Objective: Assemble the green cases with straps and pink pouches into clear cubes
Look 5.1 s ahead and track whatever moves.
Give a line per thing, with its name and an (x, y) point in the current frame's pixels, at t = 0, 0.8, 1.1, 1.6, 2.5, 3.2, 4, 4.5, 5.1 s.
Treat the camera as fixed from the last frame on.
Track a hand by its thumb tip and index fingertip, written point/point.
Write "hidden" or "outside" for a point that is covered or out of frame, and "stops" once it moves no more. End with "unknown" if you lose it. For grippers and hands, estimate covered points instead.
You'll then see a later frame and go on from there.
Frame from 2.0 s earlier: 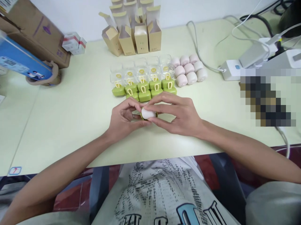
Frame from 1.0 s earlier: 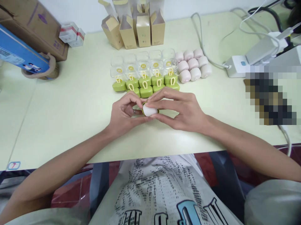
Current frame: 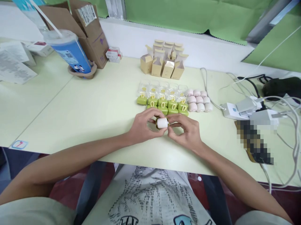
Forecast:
green case with yellow strap: (164, 122) (168, 122) (168, 120) (168, 120) (180, 109) (175, 114) (172, 112) (172, 111) (140, 93)
pale pink pouch: (162, 123) (165, 123) (165, 121) (166, 120) (174, 106) (169, 113) (166, 114) (167, 114) hidden
green case with yellow strap: (142, 100) (142, 100) (142, 100) (142, 100) (142, 100) (142, 100) (142, 100) (138, 116) (138, 116)
left hand: (166, 128)/(165, 120) (168, 132)/(169, 120) (169, 131)/(169, 118) (169, 129)/(168, 116) (157, 121)/(161, 112) (161, 122)/(163, 103) (141, 103)/(139, 100) (142, 109)/(135, 103) (145, 104)/(145, 90)
right hand: (168, 127)/(167, 124) (172, 126)/(170, 123) (172, 125)/(171, 123) (171, 125)/(170, 119) (175, 116)/(180, 103) (171, 121)/(176, 109) (171, 119)/(178, 105) (173, 118)/(178, 105) (174, 117)/(174, 110)

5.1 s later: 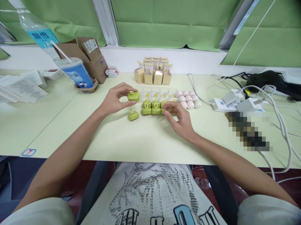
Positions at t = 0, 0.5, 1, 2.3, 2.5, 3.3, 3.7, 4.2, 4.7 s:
green case with yellow strap: (134, 96) (136, 103) (138, 103) stops
pale pink pouch: (198, 104) (198, 104) (198, 104) (198, 104) (198, 104) (198, 104) (197, 104) (197, 104) (207, 98)
left hand: (139, 105)/(138, 94) (140, 109)/(137, 102) (141, 108)/(137, 103) (140, 104)/(139, 101) (140, 104)/(138, 102) (138, 98)/(139, 95) (139, 102)/(137, 100) (139, 106)/(134, 106) (140, 118)/(136, 114)
right hand: (164, 112)/(164, 107) (166, 114)/(162, 113) (167, 115)/(162, 117) (166, 118)/(160, 120) (166, 119)/(159, 121) (165, 119)/(158, 122) (189, 100)/(182, 99) (195, 106)/(197, 99) (208, 99)/(208, 92)

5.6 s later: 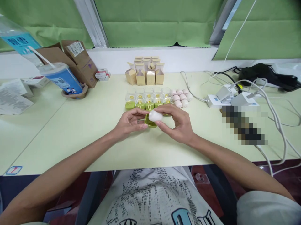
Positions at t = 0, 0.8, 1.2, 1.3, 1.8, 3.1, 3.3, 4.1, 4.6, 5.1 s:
pale pink pouch: (156, 116) (162, 119) (163, 120) (162, 120) (157, 120) (157, 119) (158, 119) (150, 115) (150, 121) (151, 119)
left hand: (148, 128)/(149, 115) (150, 126)/(149, 115) (151, 127)/(149, 116) (151, 127)/(148, 116) (151, 123)/(148, 117) (149, 121)/(147, 116) (149, 121)/(147, 116) (152, 122)/(147, 111) (156, 128)/(153, 115) (157, 129)/(153, 115)
right hand: (156, 122)/(154, 112) (155, 123)/(150, 117) (155, 124)/(155, 121) (155, 124)/(156, 121) (154, 124)/(152, 120) (156, 124)/(151, 116) (156, 124)/(151, 116) (153, 123)/(155, 114) (155, 123)/(155, 121) (156, 123)/(156, 120)

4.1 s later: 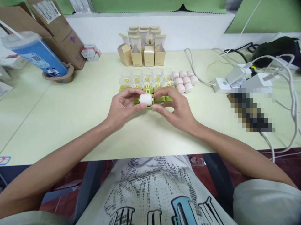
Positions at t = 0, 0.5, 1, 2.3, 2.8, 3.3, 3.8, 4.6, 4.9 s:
green case with yellow strap: (148, 103) (147, 109) (148, 109) (152, 106) (151, 106) (153, 108) (159, 100) (157, 96) (152, 100)
pale pink pouch: (146, 99) (147, 107) (148, 105) (155, 106) (154, 110) (154, 110) (154, 99) (152, 95) (144, 98)
left hand: (149, 109)/(144, 96) (155, 116)/(151, 101) (155, 117)/(150, 100) (149, 112)/(147, 102) (148, 114)/(146, 103) (146, 112)/(146, 106) (144, 106)/(148, 101) (164, 154)/(185, 169) outside/(176, 224)
right hand: (151, 110)/(153, 99) (153, 111)/(153, 108) (154, 110)/(154, 107) (151, 112)/(147, 103) (149, 113)/(146, 108) (149, 112)/(148, 106) (153, 107)/(154, 90) (157, 105)/(154, 89) (153, 107)/(152, 92)

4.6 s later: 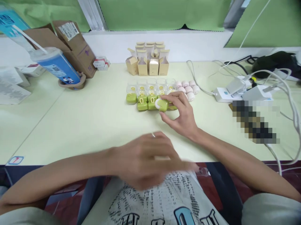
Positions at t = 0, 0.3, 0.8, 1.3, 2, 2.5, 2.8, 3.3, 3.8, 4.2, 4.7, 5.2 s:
green case with yellow strap: (163, 105) (158, 107) (147, 116) (132, 106) stops
pale pink pouch: (158, 104) (151, 106) (140, 109) (133, 111) stops
green case with yellow strap: (142, 106) (142, 106) (142, 106) (142, 106) (142, 106) (144, 105) (143, 109) (152, 135) (131, 106) (124, 113) (133, 118) (143, 123)
green case with yellow strap: (142, 99) (142, 99) (142, 99) (142, 99) (142, 99) (144, 97) (144, 101) (152, 119) (152, 126) (201, 95) (194, 119) (194, 119)
left hand: (169, 160)/(189, 175) outside (145, 122)/(148, 113) (130, 109)/(131, 106) (131, 109)/(129, 103) (147, 110)/(146, 98) (144, 113)/(146, 104) (150, 137)/(153, 132) (129, 102)/(130, 101) (129, 107)/(127, 103) (138, 113)/(143, 110) (150, 131)/(148, 113)
right hand: (162, 112)/(160, 97) (158, 114)/(158, 100) (150, 122)/(149, 111) (158, 115)/(153, 116) (158, 116)/(153, 118) (158, 116)/(153, 118) (158, 116)/(153, 119) (157, 119)/(150, 116) (153, 130)/(148, 121) (195, 97)/(194, 88) (192, 105)/(190, 99) (186, 100)/(183, 96)

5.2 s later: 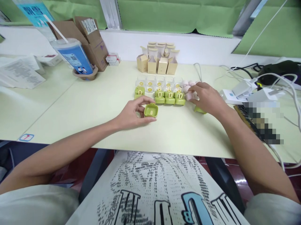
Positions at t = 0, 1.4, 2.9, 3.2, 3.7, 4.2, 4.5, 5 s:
green case with yellow strap: (151, 111) (150, 116) (153, 112) (153, 113) (161, 110) (168, 97) (174, 92) (153, 88)
pale pink pouch: (190, 96) (156, 116) (156, 110) (156, 111) (156, 109) (163, 95) (168, 90) hidden
left hand: (156, 121)/(155, 104) (158, 121)/(154, 113) (163, 121)/(161, 108) (164, 123)/(161, 109) (161, 120)/(161, 105) (154, 112)/(155, 100) (148, 104)/(146, 102) (133, 78)/(126, 82)
right hand: (192, 98)/(188, 94) (159, 120)/(154, 110) (160, 116)/(163, 114) (160, 116)/(164, 114) (160, 116)/(162, 106) (161, 108)/(166, 93) (167, 103)/(171, 88) (153, 94)/(152, 85)

